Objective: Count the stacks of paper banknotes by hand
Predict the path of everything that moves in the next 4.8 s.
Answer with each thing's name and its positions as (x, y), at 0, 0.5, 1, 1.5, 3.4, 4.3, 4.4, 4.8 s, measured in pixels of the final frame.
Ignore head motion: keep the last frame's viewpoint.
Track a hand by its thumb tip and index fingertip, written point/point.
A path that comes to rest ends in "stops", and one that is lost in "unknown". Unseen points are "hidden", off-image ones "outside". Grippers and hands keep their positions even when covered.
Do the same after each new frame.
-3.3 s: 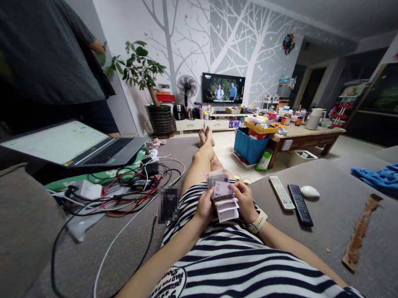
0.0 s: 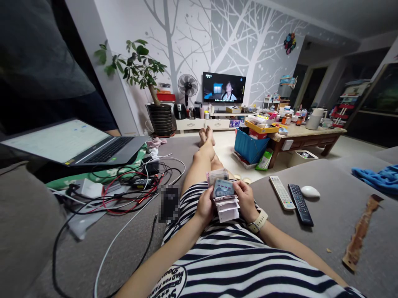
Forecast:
stack of paper banknotes: (224, 195) (223, 195) (224, 195) (224, 195) (226, 194) (238, 204) (237, 207) (232, 209)

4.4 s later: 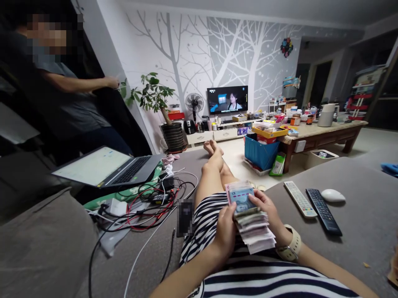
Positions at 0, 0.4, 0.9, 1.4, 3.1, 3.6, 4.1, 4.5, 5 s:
left hand: (236, 201)/(241, 207) (233, 200)/(236, 207) (234, 201)/(237, 205) (230, 198)/(235, 202) unknown

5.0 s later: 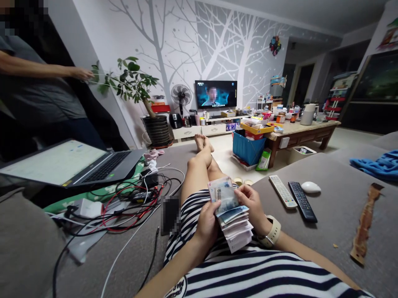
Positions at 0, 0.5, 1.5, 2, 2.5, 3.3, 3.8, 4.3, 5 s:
left hand: (222, 199)/(223, 202) (215, 195)/(222, 200) (219, 198)/(221, 203) (215, 196)/(220, 199) (218, 198)/(222, 199) (219, 198)/(222, 198) unknown

